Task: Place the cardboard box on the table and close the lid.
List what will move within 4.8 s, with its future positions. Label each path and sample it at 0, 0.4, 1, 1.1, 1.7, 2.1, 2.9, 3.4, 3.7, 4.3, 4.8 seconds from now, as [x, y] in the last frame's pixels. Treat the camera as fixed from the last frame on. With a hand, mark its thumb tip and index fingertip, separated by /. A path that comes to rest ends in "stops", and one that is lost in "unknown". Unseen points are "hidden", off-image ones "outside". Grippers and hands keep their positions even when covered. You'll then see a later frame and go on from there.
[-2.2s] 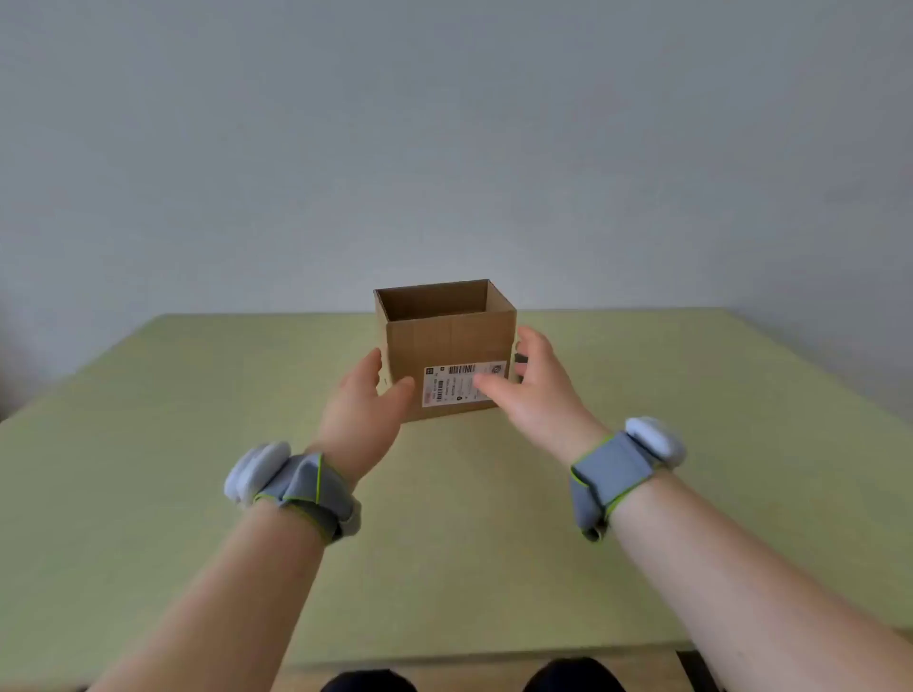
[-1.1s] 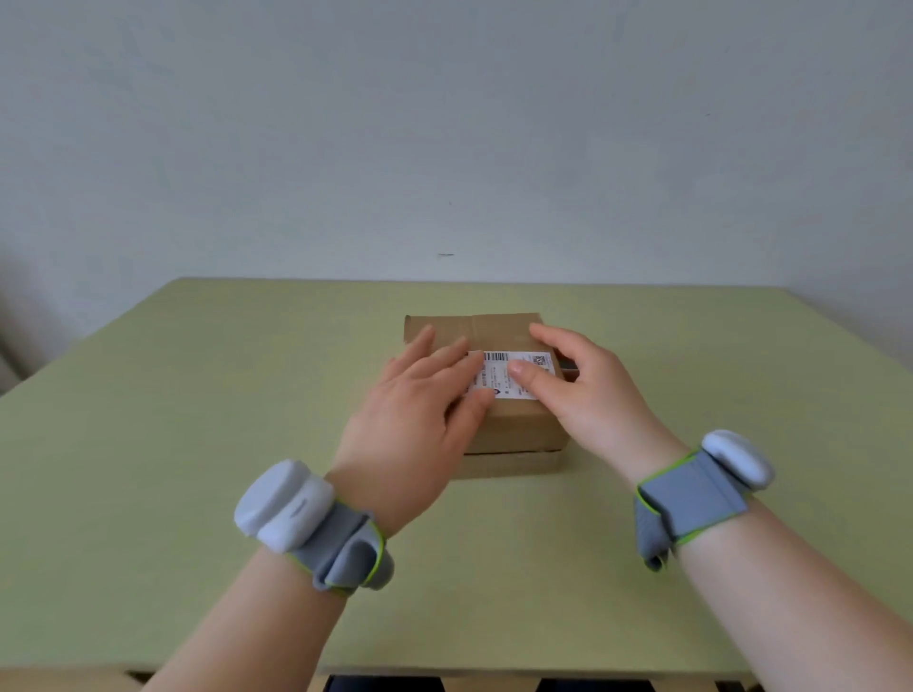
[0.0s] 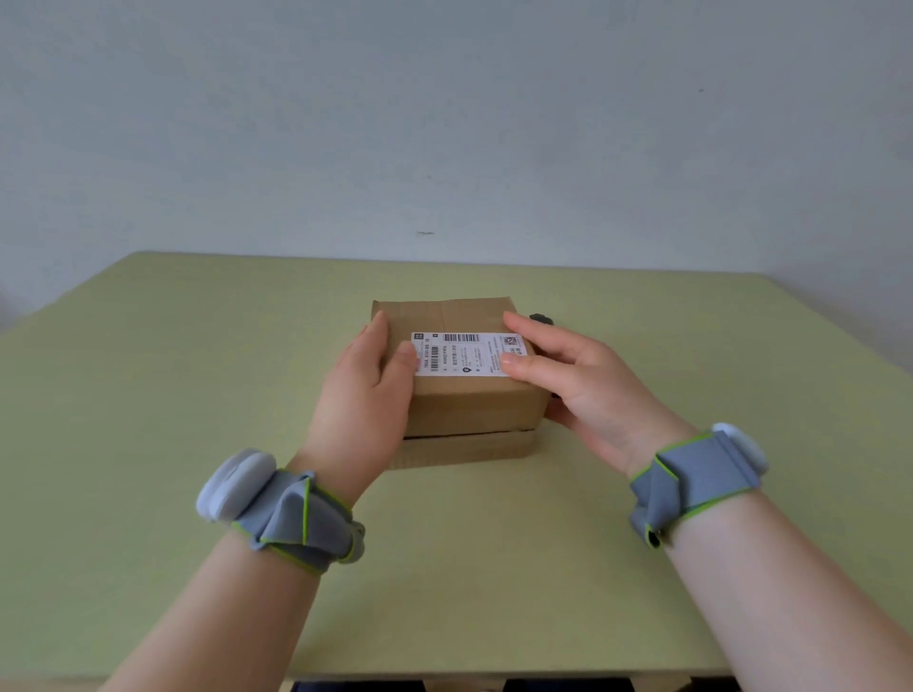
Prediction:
brown cardboard box: [456, 381] [455, 378] [450, 377] [447, 375] [458, 370] [476, 286] [458, 268] [469, 274] [470, 285] [432, 338] [433, 339]
white shipping label: [459, 354] [458, 352] [444, 353] [442, 352] [455, 351] [472, 282] [444, 270] [456, 277] [475, 287] [439, 330] [440, 331]
left hand: [403, 335]/[380, 298] [402, 331]/[381, 293] [370, 328]/[387, 333] [369, 329]/[384, 340] [400, 335]/[384, 302] [487, 340]/[385, 328] [425, 340]/[399, 304] [434, 354]/[398, 308] [448, 362]/[383, 301] [444, 413]/[398, 343] [445, 420]/[393, 347]
right hand: [492, 362]/[493, 318] [537, 357]/[501, 319] [494, 345]/[500, 341] [495, 330]/[502, 333] [489, 335]/[526, 289] [550, 284]/[571, 309] [483, 342]/[508, 304] [482, 336]/[516, 301] [438, 330]/[480, 261] [429, 395]/[427, 316] [432, 396]/[428, 318]

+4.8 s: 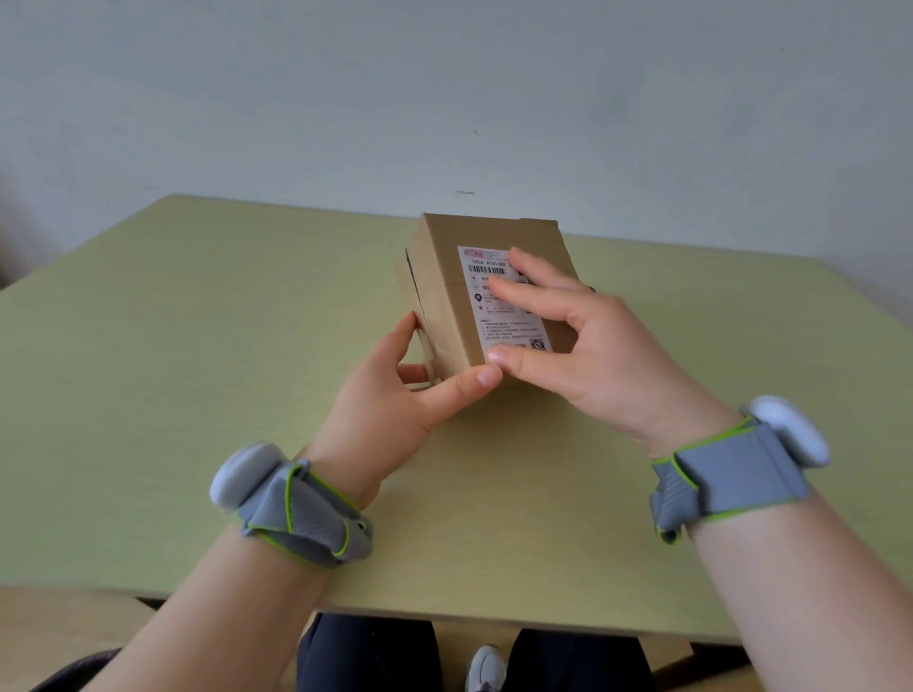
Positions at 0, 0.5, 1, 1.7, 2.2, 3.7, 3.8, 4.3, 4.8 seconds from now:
brown cardboard box: [488, 295] [485, 296] [482, 297] [482, 298] [481, 298] [482, 295] [483, 296] [488, 297] [485, 323]
white shipping label: [495, 288] [492, 287] [490, 287] [490, 290] [491, 290] [491, 290] [492, 289] [515, 302] [506, 281]
left hand: [502, 377]/[440, 304] [497, 379]/[428, 299] [501, 375]/[425, 301] [502, 376]/[436, 303] [502, 378]/[435, 303] [499, 378]/[416, 296] [508, 372]/[418, 296] [520, 414]/[445, 298] [468, 259]/[432, 260]
right hand: [485, 354]/[483, 273] [483, 357]/[483, 276] [484, 354]/[482, 278] [495, 340]/[486, 282] [503, 335]/[486, 283] [526, 330]/[497, 291] [514, 333]/[498, 292] [479, 356]/[501, 251] [487, 296]/[498, 284]

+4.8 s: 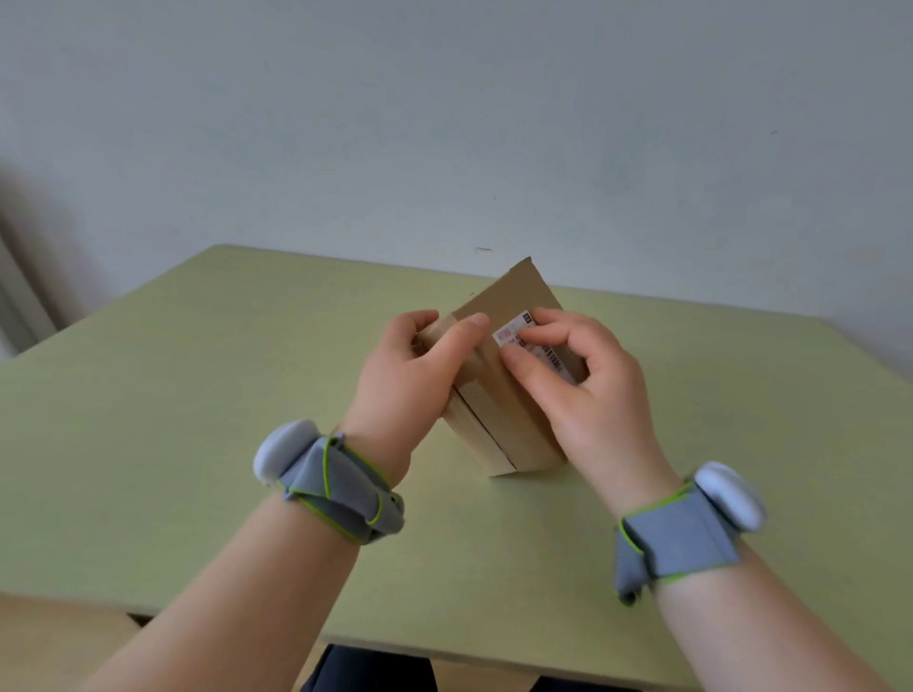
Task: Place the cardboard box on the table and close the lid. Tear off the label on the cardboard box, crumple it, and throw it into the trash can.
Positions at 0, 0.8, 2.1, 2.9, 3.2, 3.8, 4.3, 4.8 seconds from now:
brown cardboard box: [499, 374] [497, 370] [491, 368] [481, 356] [481, 358] [481, 358] [475, 335] [494, 344]
white shipping label: [519, 337] [530, 333] [515, 351] [503, 362] [505, 362] [504, 363] [493, 335] [507, 355]
left hand: [486, 318]/[453, 314] [498, 332]/[451, 315] [494, 336]/[442, 315] [450, 370]/[422, 327] [454, 370]/[423, 327] [448, 362]/[423, 323] [432, 335]/[386, 318] [451, 340]/[424, 334]
right hand: [502, 350]/[512, 339] [496, 336]/[508, 339] [518, 334]/[513, 341] [497, 340]/[496, 311] [500, 339]/[499, 300] [502, 339]/[496, 314] [522, 356]/[567, 321] [530, 368]/[534, 336]

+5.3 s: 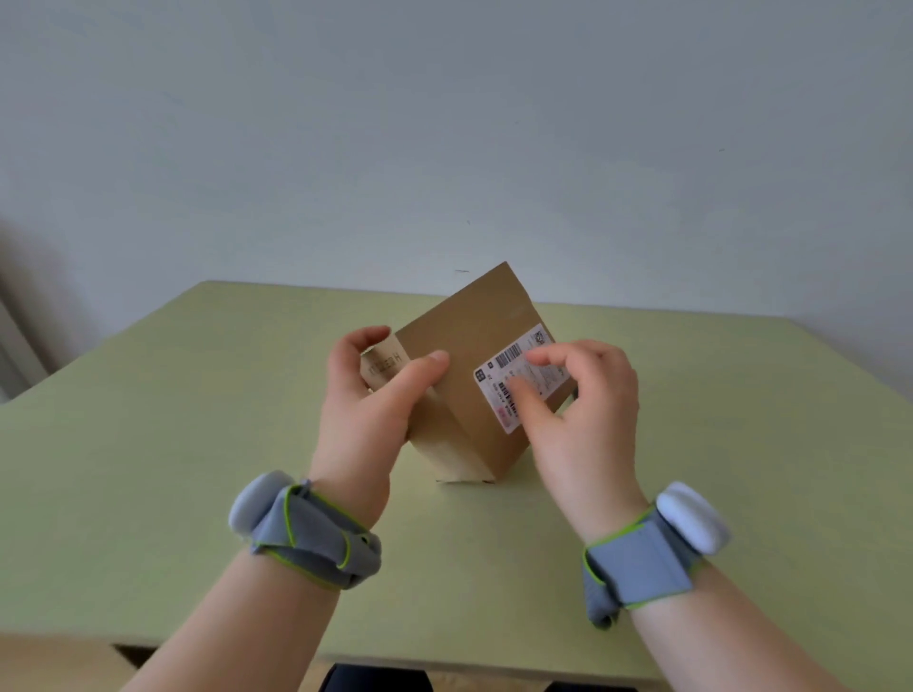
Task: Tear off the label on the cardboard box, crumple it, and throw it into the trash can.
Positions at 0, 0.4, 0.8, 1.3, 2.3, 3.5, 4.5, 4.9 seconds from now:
brown cardboard box: [468, 374] [468, 357] [466, 358] [465, 354] [474, 367] [417, 360] [400, 348] [400, 348]
white shipping label: [511, 380] [520, 351] [522, 354] [516, 346] [499, 337] [499, 356] [481, 372] [522, 375]
left hand: [447, 356]/[399, 327] [482, 359]/[419, 347] [484, 381]/[424, 360] [476, 358]/[409, 343] [483, 337]/[469, 349] [418, 316]/[393, 300] [481, 356]/[477, 354] [470, 292]/[466, 299]
right hand: [514, 378]/[524, 352] [490, 377]/[495, 379] [496, 374]/[494, 388] [487, 370]/[503, 373] [489, 377]/[494, 387] [528, 340]/[535, 349] [499, 348]/[501, 356] [540, 349]/[522, 375]

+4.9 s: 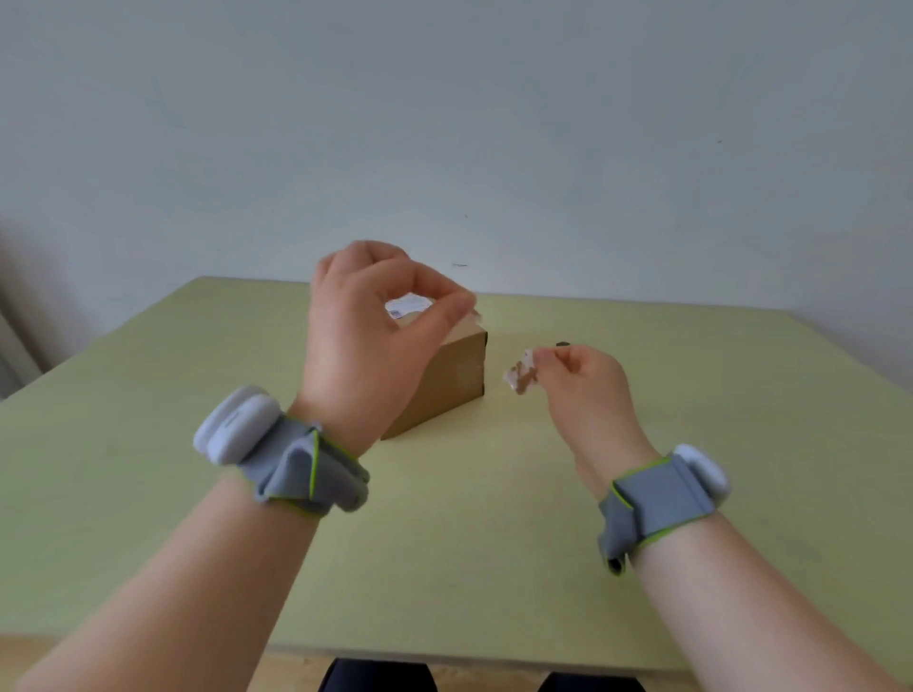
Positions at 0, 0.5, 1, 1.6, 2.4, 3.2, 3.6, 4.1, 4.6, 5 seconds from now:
white shipping label: [521, 371] [505, 365] [476, 351] [448, 374] [483, 381] [486, 394] [479, 385] [492, 386] [539, 387] [533, 386]
left hand: [469, 289]/[466, 296] [491, 329]/[492, 351] [461, 318]/[461, 341] [423, 317]/[427, 341] [479, 328]/[473, 359] [500, 386]/[482, 387] [469, 371]/[466, 381] [514, 383]/[493, 384] [515, 358]/[506, 367] [516, 367]/[507, 374]
right hand: [539, 345]/[520, 371] [519, 329]/[512, 345] [526, 323]/[500, 336] [477, 354]/[476, 368] [482, 350]/[482, 364] [490, 370]/[497, 381] [501, 353]/[469, 375] [493, 370]/[497, 376] [532, 382]/[526, 368] [505, 376]/[505, 373]

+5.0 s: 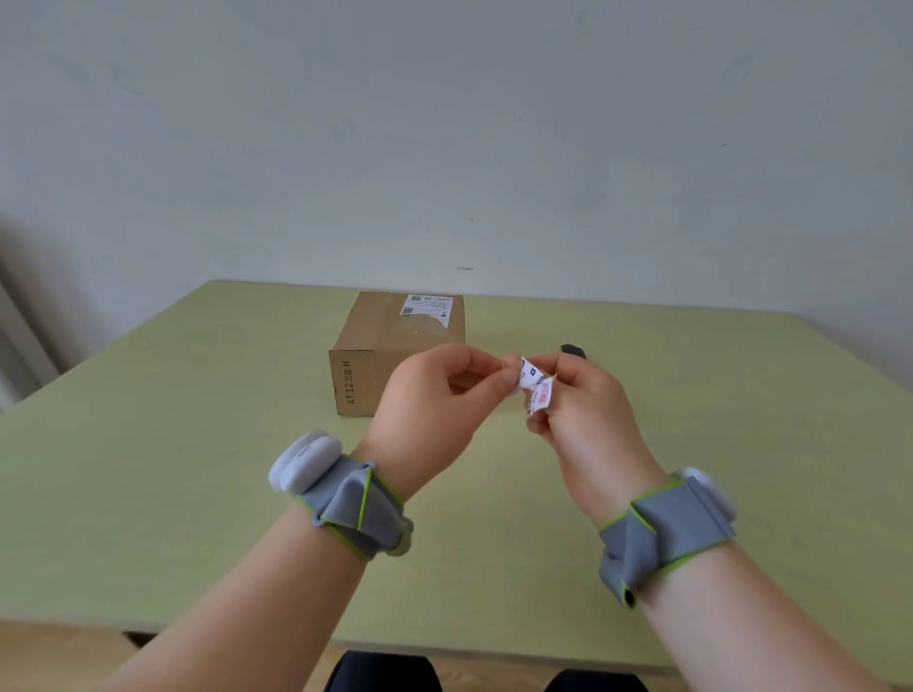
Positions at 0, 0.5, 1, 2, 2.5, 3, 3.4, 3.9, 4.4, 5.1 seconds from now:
white shipping label: [536, 385] [502, 378] [514, 398] [503, 376] [510, 379] [521, 380] [524, 370] [520, 375] [515, 374] [501, 385]
left hand: [520, 366]/[510, 374] [486, 365]/[487, 378] [497, 368]/[494, 378] [496, 352]/[485, 368] [507, 350]/[492, 373] [510, 360]/[501, 383] [528, 376]/[522, 374] [521, 402]/[511, 403] [519, 397]/[509, 390] [497, 379]/[486, 382]
right hand: [509, 376]/[509, 373] [503, 373]/[496, 370] [499, 373]/[495, 383] [499, 359]/[515, 381] [514, 347]/[507, 360] [508, 365]/[497, 372] [517, 369]/[516, 374] [507, 376]/[504, 377] [508, 373]/[494, 371] [479, 398]/[482, 392]

